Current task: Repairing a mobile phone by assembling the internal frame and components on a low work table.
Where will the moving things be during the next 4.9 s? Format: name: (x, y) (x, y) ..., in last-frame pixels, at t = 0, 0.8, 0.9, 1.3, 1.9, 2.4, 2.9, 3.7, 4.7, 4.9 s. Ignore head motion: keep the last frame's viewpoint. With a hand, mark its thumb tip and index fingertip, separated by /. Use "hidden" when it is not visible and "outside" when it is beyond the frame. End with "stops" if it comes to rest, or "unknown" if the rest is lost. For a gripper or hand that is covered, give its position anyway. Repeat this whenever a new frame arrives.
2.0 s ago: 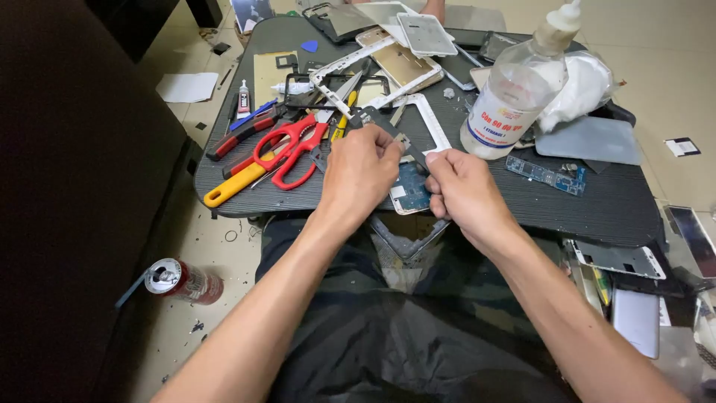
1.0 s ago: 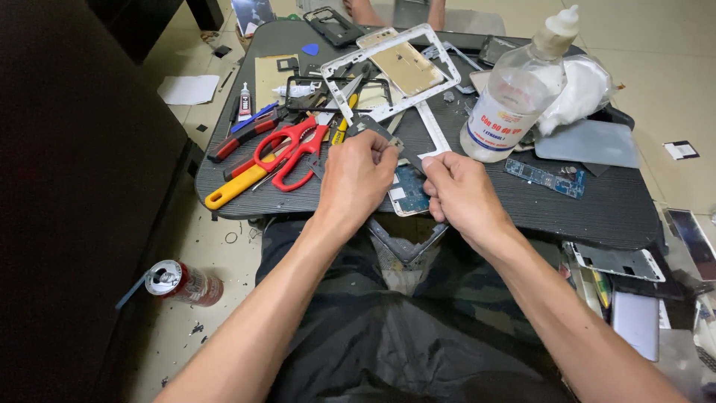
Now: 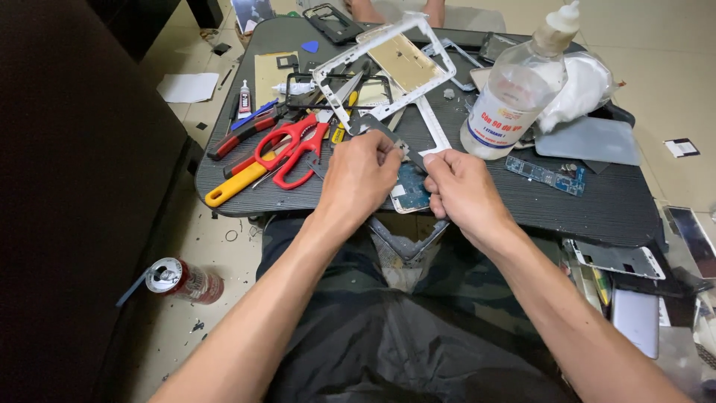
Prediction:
dark grey plastic phone frame: (386, 187) (385, 185) (385, 186) (385, 185) (385, 186) (385, 185) (382, 185) (380, 182) (376, 173) (376, 171)
left hand: (394, 156)/(392, 158) (387, 150)/(389, 151) (391, 153)/(391, 155) (392, 153)/(393, 156) (396, 156)/(395, 156) (395, 159)/(391, 163) (386, 153)/(387, 155) (391, 148)/(385, 151) (380, 143)/(382, 144) (380, 139)/(381, 141)

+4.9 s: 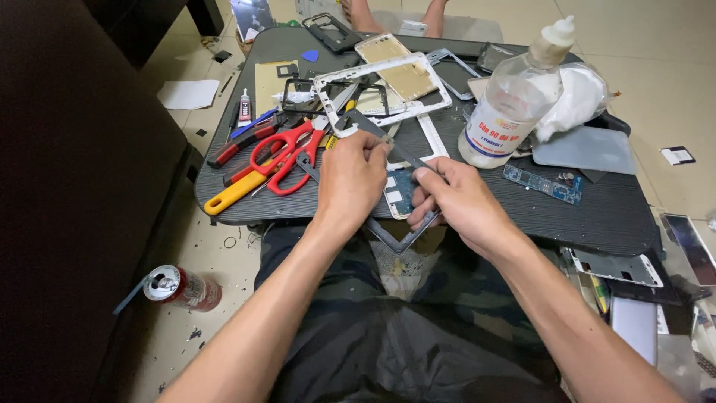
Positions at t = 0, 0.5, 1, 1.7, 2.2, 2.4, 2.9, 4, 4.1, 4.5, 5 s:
dark grey plastic phone frame: (375, 180) (374, 181) (374, 181) (374, 182) (373, 181) (372, 182) (372, 183) (362, 168) (362, 166) (353, 144) (348, 156)
left hand: (378, 149)/(380, 150) (385, 153)/(386, 152) (394, 160)/(394, 164) (397, 162)/(398, 164) (386, 157)/(385, 160) (391, 159)/(390, 162) (395, 165)/(394, 166) (378, 139)/(381, 140) (377, 136)/(380, 136) (374, 118)/(378, 117) (387, 146)/(385, 149)
right hand: (421, 170)/(412, 179) (421, 169)/(412, 184) (421, 171)/(410, 182) (422, 170)/(412, 182) (421, 171)/(412, 182) (420, 169)/(413, 187) (420, 170)/(412, 184) (432, 183)/(421, 164) (430, 176)/(418, 163) (424, 152)/(417, 153) (418, 155)/(413, 158)

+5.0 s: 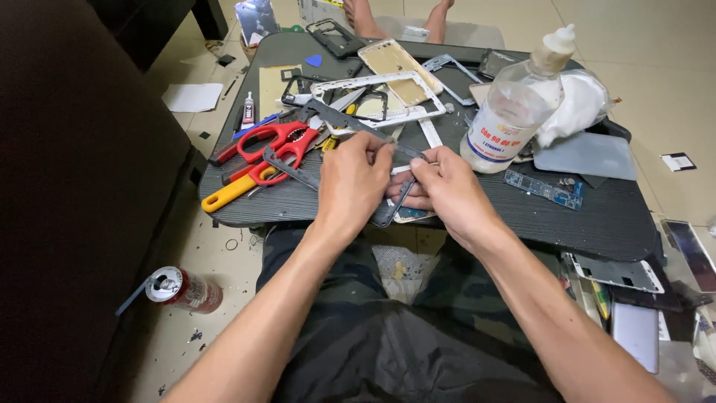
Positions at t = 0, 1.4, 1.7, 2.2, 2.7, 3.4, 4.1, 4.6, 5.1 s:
left hand: (389, 152)/(386, 154) (382, 148)/(380, 153) (386, 152)/(386, 156) (391, 155)/(391, 157) (387, 152)/(388, 152) (391, 193)/(393, 198) (393, 187)/(394, 191) (395, 190)/(394, 195) (393, 190)/(391, 197)
right hand: (419, 161)/(414, 164) (417, 161)/(411, 165) (416, 161)/(411, 165) (415, 161)/(411, 166) (416, 159)/(410, 161) (412, 149)/(410, 150) stops

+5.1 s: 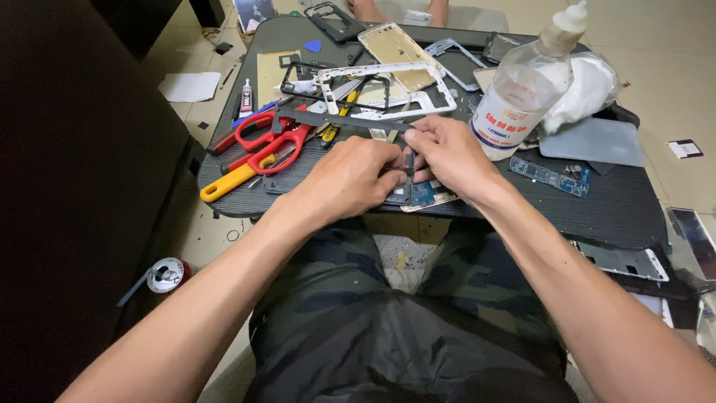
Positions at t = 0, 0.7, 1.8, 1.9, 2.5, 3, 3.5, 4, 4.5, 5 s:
left hand: (394, 175)/(391, 182) (393, 178)/(392, 186) (392, 174)/(392, 179) (393, 180)/(394, 184) (396, 173)/(393, 179) (394, 177)/(395, 180) (396, 177)/(396, 180) (394, 178)/(392, 184) (389, 162)/(394, 160) (317, 141)/(319, 135)
right hand: (411, 132)/(409, 135) (410, 133)/(409, 134) (409, 133)/(409, 134) (410, 133)/(410, 134) (411, 133)/(410, 134) (412, 133)/(409, 134) (411, 133)/(411, 133) (410, 134)/(410, 134) (413, 128)/(409, 131) (425, 124)/(418, 129)

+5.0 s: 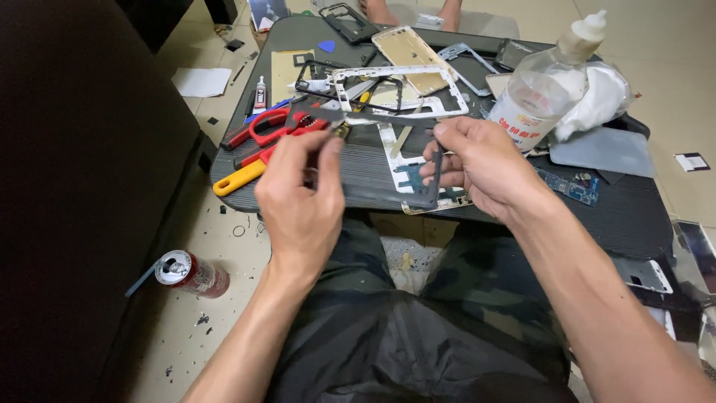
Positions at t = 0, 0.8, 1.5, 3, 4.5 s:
dark grey plastic phone frame: (367, 154) (379, 118) (376, 124) (410, 123) (425, 123)
white phone chassis with blue circuit board: (427, 184) (436, 175) (483, 178) stops
left hand: (338, 140)/(339, 135) (361, 171)/(364, 166) (358, 176)/(359, 176) (365, 173)/(364, 176) (365, 171)/(362, 174)
right hand: (442, 127)/(434, 133) (413, 172)/(449, 136) (391, 179)/(387, 174) (394, 174)/(392, 174) (399, 175)/(395, 175)

